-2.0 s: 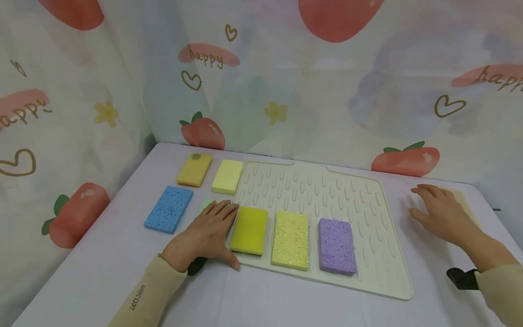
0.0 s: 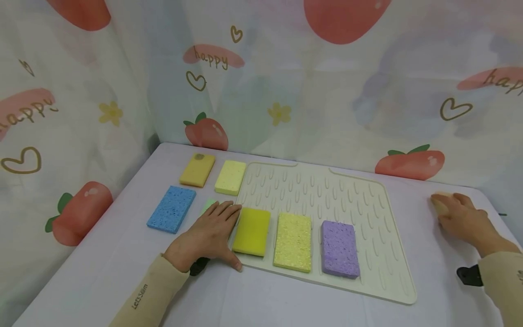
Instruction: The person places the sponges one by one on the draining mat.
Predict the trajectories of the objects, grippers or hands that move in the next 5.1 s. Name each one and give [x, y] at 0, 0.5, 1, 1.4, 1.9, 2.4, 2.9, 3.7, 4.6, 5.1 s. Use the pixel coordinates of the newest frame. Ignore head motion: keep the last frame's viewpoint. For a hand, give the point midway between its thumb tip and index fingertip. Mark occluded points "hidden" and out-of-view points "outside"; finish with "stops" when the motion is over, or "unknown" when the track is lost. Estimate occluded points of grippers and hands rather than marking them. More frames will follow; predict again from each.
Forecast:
beige sponge: [454, 211] [451, 211] [449, 216] [447, 218] [446, 218] [443, 220] [435, 222] [417, 230] [394, 248] [387, 253]
right hand: [446, 208] [445, 208] [440, 203] [441, 206] [439, 207] [434, 205] [427, 205] [409, 212] [386, 229] [380, 234]

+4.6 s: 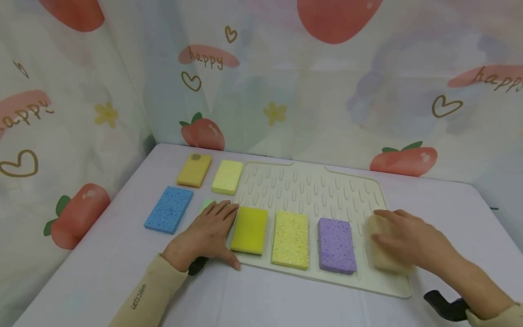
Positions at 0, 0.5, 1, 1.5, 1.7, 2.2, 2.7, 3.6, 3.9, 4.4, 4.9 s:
beige sponge: [389, 243] [383, 248] stops
light green sponge: [205, 205] [205, 205] [205, 205] [205, 205] [205, 205] [208, 215] [210, 224] [213, 219] [217, 212] [234, 197] [255, 191]
right hand: [381, 225] [375, 230] [375, 229] [402, 218] [398, 222] [397, 225] stops

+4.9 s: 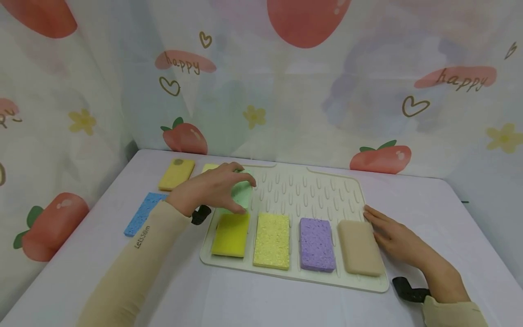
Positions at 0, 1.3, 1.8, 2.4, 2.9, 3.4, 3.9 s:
light green sponge: [237, 193] [308, 195] [327, 193] [345, 191] [349, 197] stops
left hand: [259, 201] [326, 201] [344, 198] [362, 196] [364, 198] [367, 203] [363, 198]

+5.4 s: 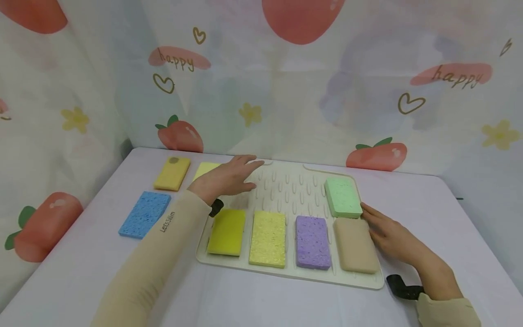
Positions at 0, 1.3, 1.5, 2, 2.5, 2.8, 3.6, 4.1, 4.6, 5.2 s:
pale yellow sponge: [205, 173] [205, 173] [208, 180] [207, 179] [207, 179] [208, 175] [230, 175] [246, 179] [260, 181] [278, 184]
left hand: [269, 175] [223, 178] [223, 178] [223, 179] [224, 178] [224, 173] [247, 172] [263, 177] [277, 180] [297, 192]

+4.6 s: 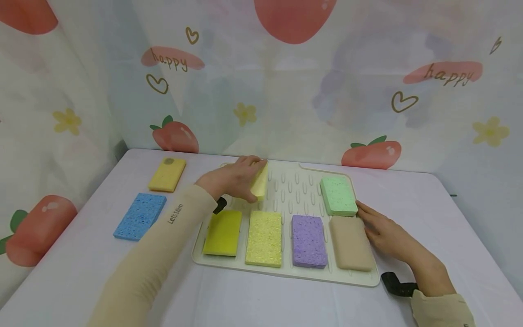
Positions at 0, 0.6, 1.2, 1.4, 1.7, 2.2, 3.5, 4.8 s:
pale yellow sponge: [255, 181] [274, 184] [289, 187] [295, 186] [301, 188] [307, 191] stops
left hand: [273, 180] [292, 191] [306, 192] [311, 192] [317, 193] [322, 194] [298, 180] [215, 192]

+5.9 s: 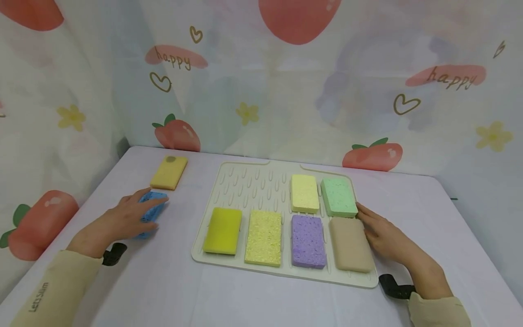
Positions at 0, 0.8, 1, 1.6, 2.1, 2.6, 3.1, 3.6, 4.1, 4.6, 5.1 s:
blue sponge: [145, 214] [145, 215] [146, 215] [154, 213] [166, 210] [180, 201] [190, 193] [207, 185] [224, 184] [237, 183] [250, 183]
left hand: [173, 213] [172, 213] [174, 212] [183, 210] [191, 212] [201, 203] [211, 194] [227, 188] [244, 187] [257, 187] [268, 191]

